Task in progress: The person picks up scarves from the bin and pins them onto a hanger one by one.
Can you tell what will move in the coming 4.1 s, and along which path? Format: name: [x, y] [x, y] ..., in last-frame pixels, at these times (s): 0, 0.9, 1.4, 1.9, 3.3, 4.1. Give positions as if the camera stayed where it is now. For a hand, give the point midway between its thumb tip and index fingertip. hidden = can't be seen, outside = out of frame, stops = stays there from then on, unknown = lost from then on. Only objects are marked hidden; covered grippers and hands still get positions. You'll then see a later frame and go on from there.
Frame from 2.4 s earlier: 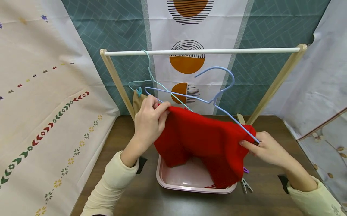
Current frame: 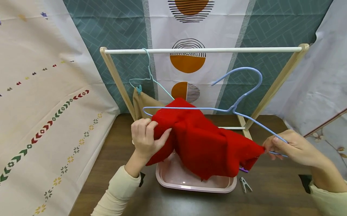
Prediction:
red scarf: [202, 141] [208, 150] [216, 152] [216, 162] [197, 150] [196, 148]
blue wire hanger: [232, 111] [240, 98] [242, 109] [241, 114] [221, 100] [213, 94]
left hand: [162, 123] [176, 155] [167, 129] [178, 147] [159, 121] [154, 116]
right hand: [269, 146] [272, 140] [282, 146] [282, 145] [248, 138] [248, 133]

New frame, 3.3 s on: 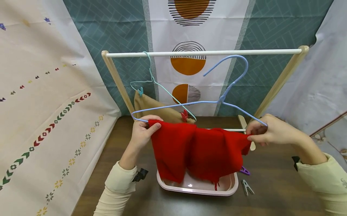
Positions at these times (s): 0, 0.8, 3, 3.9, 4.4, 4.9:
blue wire hanger: [221, 101] [213, 95] [207, 84] [197, 88] [195, 89] [190, 91]
right hand: [248, 140] [249, 134] [251, 112] [244, 116] [240, 116] [237, 115]

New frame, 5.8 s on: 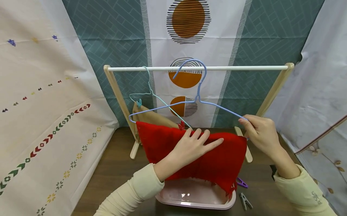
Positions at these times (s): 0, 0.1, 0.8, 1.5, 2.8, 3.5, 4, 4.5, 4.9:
blue wire hanger: [197, 100] [196, 100] [198, 104] [205, 109] [205, 110] [201, 101] [200, 103] [203, 107] [202, 113]
purple clothespin: [242, 183] [242, 183] [242, 183] [242, 183] [242, 183] [242, 183] [242, 183] [247, 177] [250, 172]
left hand: [212, 141] [213, 140] [204, 142] [159, 133] [145, 127] [141, 123] [139, 124] [144, 126] [145, 129]
right hand: [239, 126] [238, 126] [240, 127] [247, 129] [248, 143] [262, 143] [246, 169] [236, 180] [239, 179]

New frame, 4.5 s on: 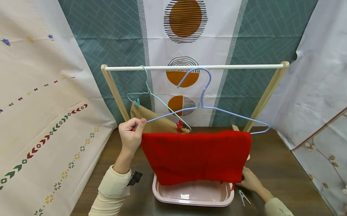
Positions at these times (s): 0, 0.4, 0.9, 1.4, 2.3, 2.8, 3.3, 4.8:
red scarf: [196, 158] [196, 161] [196, 163] [195, 163] [195, 164] [193, 165] stops
blue wire hanger: [201, 106] [200, 111] [200, 114] [200, 115] [202, 117] [204, 118] [204, 118] [205, 120]
purple clothespin: [245, 175] [248, 170] [252, 163] [256, 162] [234, 155] [212, 150] [184, 144] [160, 140]
left hand: [142, 125] [143, 128] [143, 130] [144, 130] [146, 131] stops
right hand: [234, 178] [237, 177] [248, 164] [251, 162] [231, 155] [213, 149] [184, 142] [167, 145]

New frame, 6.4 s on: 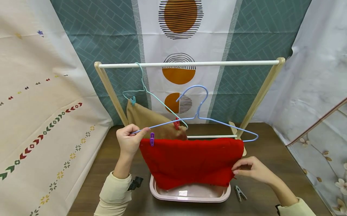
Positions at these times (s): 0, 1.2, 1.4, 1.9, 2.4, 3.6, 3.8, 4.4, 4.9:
blue wire hanger: [197, 117] [195, 117] [195, 117] [196, 118] [196, 118] [197, 119] [197, 120] [198, 125] [195, 125]
pale grey clothespin: [240, 193] [240, 193] [239, 191] [242, 194] [248, 186] [251, 161] [249, 157] [235, 145] [232, 144]
right hand: [233, 173] [234, 185] [234, 189] [241, 198] [246, 188] [251, 163] [249, 157] [234, 148] [228, 146]

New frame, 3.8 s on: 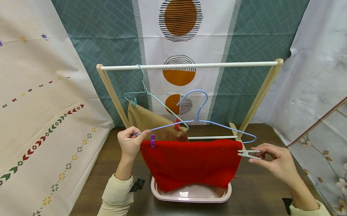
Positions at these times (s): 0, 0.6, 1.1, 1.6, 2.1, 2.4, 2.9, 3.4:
pale grey clothespin: [248, 154] [235, 143] [232, 143] [231, 146] [233, 138] [234, 140] [235, 147] [238, 147]
left hand: [142, 135] [141, 138] [139, 138] [140, 138] [141, 139] [142, 138] [142, 136] [135, 125]
right hand: [249, 157] [234, 148] [228, 145] [230, 147] [233, 140] [244, 139] [241, 141] [250, 142]

